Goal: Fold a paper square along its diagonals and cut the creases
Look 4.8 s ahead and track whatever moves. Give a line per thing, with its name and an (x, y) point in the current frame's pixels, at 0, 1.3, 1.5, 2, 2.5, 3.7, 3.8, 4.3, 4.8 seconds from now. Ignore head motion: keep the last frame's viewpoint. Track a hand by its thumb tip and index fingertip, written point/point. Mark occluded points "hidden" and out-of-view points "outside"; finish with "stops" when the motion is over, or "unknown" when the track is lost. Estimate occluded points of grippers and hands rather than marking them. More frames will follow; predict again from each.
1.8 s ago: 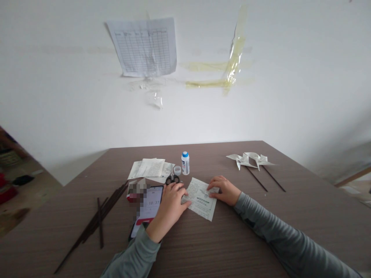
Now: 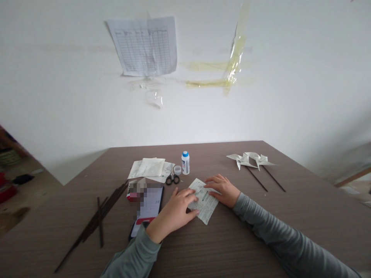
printed paper square: (202, 201) (203, 195) (201, 194) (198, 191) (198, 192) (197, 189) stops
left hand: (195, 212)/(199, 204) (195, 204)/(198, 203) (195, 201)/(197, 202) (187, 196)/(193, 192) (190, 198)/(195, 200) (186, 193)/(193, 195) stops
right hand: (207, 192)/(201, 189) (209, 214)/(205, 199) (208, 204)/(206, 199) (204, 191)/(206, 193) (207, 197)/(203, 197) (209, 193)/(201, 190) stops

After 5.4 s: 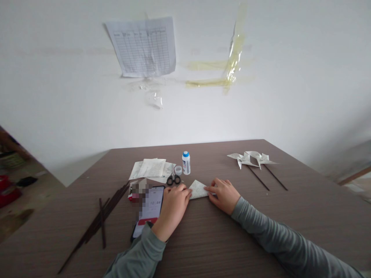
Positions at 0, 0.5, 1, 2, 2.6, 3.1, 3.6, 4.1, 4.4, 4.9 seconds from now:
left hand: (186, 193)/(193, 195) (187, 192)/(191, 196) (191, 193)/(199, 194) (193, 193)/(198, 192) (194, 193)/(198, 193) stops
right hand: (209, 193)/(202, 190) (206, 190)/(203, 192) (205, 191)/(206, 194) (206, 192)/(204, 191) (205, 193)/(203, 191) (202, 196)/(203, 190) (211, 194)/(206, 183) (220, 196)/(210, 182) (223, 196)/(210, 182) (210, 194)/(205, 186)

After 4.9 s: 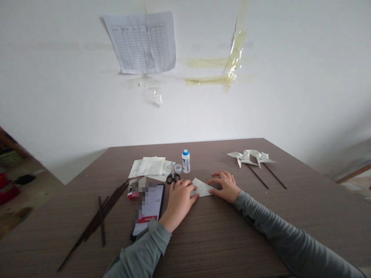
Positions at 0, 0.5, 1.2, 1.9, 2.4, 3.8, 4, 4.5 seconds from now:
left hand: (195, 194)/(198, 191) (196, 194)/(199, 191) (195, 194)/(198, 191) (197, 194)/(199, 191) (194, 195)/(196, 188) (175, 198)/(185, 187) (173, 199)/(183, 186) (180, 194)/(187, 184)
right hand: (210, 192)/(205, 184) (204, 195)/(205, 182) (222, 193)/(214, 177) (201, 196)/(198, 183) stops

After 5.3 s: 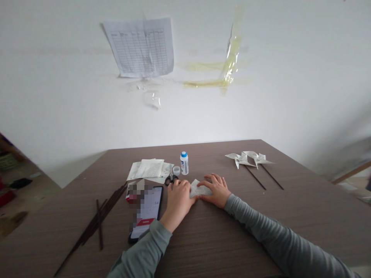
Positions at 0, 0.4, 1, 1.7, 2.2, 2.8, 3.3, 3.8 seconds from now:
left hand: (194, 196)/(192, 194) (188, 198)/(191, 192) (174, 199)/(182, 191) (173, 198)/(180, 189) (191, 196)/(194, 192) (194, 197)/(193, 192) (188, 198)/(189, 189) (178, 198)/(181, 190)
right hand: (198, 198)/(195, 187) (204, 197)/(199, 184) (216, 197)/(207, 182) (222, 196)/(208, 186) (204, 195)/(199, 190) (199, 197)/(199, 189) (204, 197)/(201, 187) (216, 196)/(210, 185)

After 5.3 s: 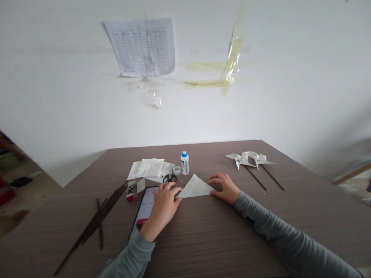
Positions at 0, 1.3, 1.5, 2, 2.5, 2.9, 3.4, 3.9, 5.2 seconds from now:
printed paper square: (196, 187) (196, 189) (199, 194) (198, 198) (198, 197) (198, 197) (198, 197) stops
left hand: (175, 197)/(182, 191) (179, 189)/(181, 194) (181, 194)/(182, 196) (181, 200)/(186, 193) (193, 204)/(197, 190) (194, 204)/(194, 189) (194, 203)/(186, 185) (195, 203)/(184, 184) (163, 187)/(168, 183)
right hand: (209, 193)/(205, 186) (206, 190)/(211, 196) (205, 196)/(208, 195) (207, 199)/(201, 193) (199, 202)/(189, 191) (200, 200)/(192, 186) (205, 194)/(200, 180) (204, 194)/(200, 180) (214, 183)/(209, 182)

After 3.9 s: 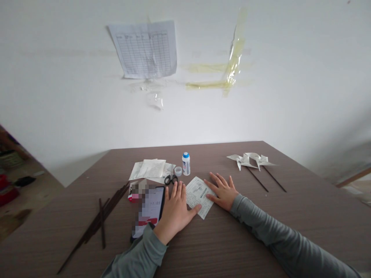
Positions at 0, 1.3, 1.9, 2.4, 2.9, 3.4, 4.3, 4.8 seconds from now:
black-handled scissors: (171, 178) (171, 178) (173, 182) (177, 181) (184, 185) (190, 188) (206, 186) (210, 184)
left hand: (196, 204)/(186, 185) (165, 188)/(170, 184) (164, 187)/(170, 191) (170, 187)/(177, 191) (178, 191)/(185, 193) (186, 198)/(191, 195) (186, 198)/(185, 192) (187, 198)/(186, 193)
right hand: (206, 195)/(202, 181) (215, 184)/(211, 183) (215, 184)/(211, 183) (215, 184)/(210, 183) (215, 184)/(211, 183) (215, 183)/(210, 181) (214, 182)/(211, 186) (217, 186)/(211, 183)

